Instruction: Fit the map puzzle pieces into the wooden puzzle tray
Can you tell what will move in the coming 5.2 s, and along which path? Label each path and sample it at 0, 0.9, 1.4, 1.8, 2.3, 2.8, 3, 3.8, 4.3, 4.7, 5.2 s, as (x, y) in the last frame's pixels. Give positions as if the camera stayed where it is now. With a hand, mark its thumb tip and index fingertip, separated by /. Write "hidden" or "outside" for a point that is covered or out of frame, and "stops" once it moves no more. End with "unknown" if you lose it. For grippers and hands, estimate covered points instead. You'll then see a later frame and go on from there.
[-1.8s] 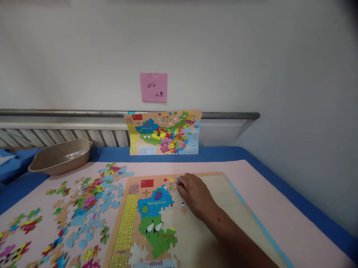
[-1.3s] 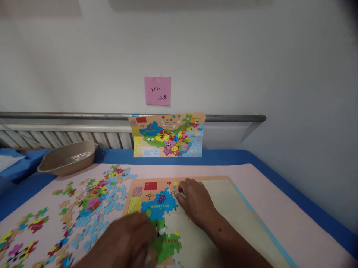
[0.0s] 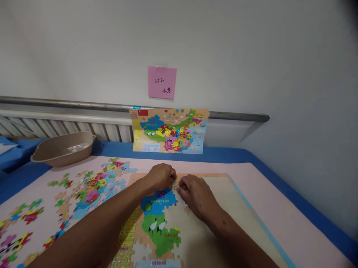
left hand: (169, 179)/(174, 182) (168, 180)/(170, 181) (164, 180)/(167, 180) (165, 181)/(168, 182) (167, 182)/(169, 181) (171, 189)/(172, 187) (172, 188)/(172, 187) (164, 185)/(166, 184) stops
right hand: (181, 187)/(181, 189) (180, 186)/(180, 187) (180, 188)/(181, 190) (180, 188)/(180, 190) (181, 188)/(180, 190) (181, 189)/(181, 190) (180, 189)/(181, 191) (176, 188)/(179, 189) stops

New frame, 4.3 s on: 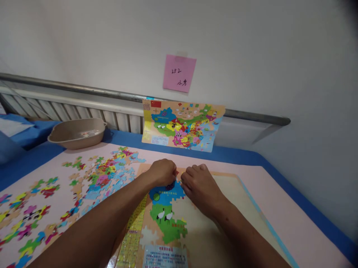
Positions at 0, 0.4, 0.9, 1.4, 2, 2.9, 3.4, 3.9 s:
left hand: (172, 177)/(173, 177) (172, 177)/(174, 177) (173, 177)/(175, 176) (172, 181)/(176, 182) (173, 178)/(180, 175) (177, 178)/(182, 178) (173, 178)/(178, 176) (172, 178)/(177, 176)
right hand: (182, 182)/(185, 184) (184, 181)/(187, 183) (182, 182)/(186, 185) (183, 182)/(186, 185) (183, 183)/(185, 182) (187, 183)/(189, 184) (190, 182)/(190, 183) (185, 176)/(185, 181)

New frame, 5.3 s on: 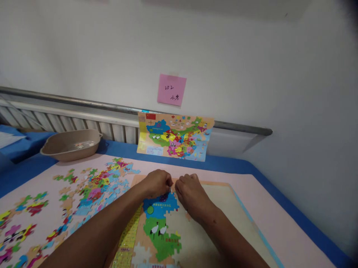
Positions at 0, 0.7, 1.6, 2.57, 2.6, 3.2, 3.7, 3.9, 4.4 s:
right hand: (177, 186)/(179, 192) (180, 188)/(177, 188) (184, 183)/(180, 186) (183, 187)/(181, 187) (183, 187)/(181, 187) (182, 185)/(183, 183) (183, 187)/(182, 185) (183, 187)/(183, 186) (180, 186)/(179, 187)

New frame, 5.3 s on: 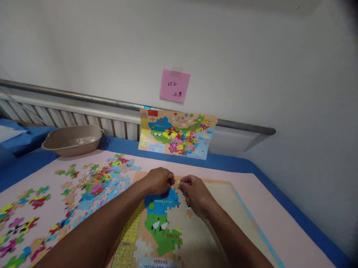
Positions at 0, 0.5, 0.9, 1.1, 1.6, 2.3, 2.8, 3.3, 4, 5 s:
left hand: (167, 185)/(173, 184) (167, 184)/(174, 183) (167, 184)/(173, 183) (167, 185)/(172, 184) (167, 185)/(172, 186) (170, 179)/(173, 179) stops
right hand: (180, 184)/(180, 182) (182, 185)/(178, 182) (181, 185)/(178, 188) (181, 185)/(177, 188) (182, 186)/(179, 184) (181, 185)/(180, 181) (181, 184)/(180, 182) (179, 184)/(179, 180) (181, 185)/(181, 180) (209, 179)/(205, 182)

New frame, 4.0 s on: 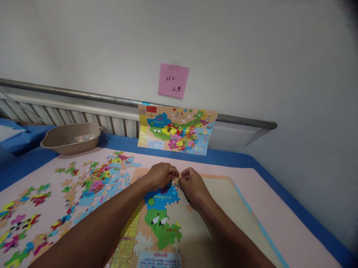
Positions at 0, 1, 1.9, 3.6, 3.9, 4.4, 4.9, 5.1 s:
small tan printed puzzle piece: (175, 181) hidden hidden (93, 129) hidden hidden hidden hidden
right hand: (181, 180)/(181, 176) (209, 174)/(205, 177) (182, 181)/(174, 182) (176, 178)/(171, 174) (186, 175)/(182, 177) (184, 181)/(177, 181) stops

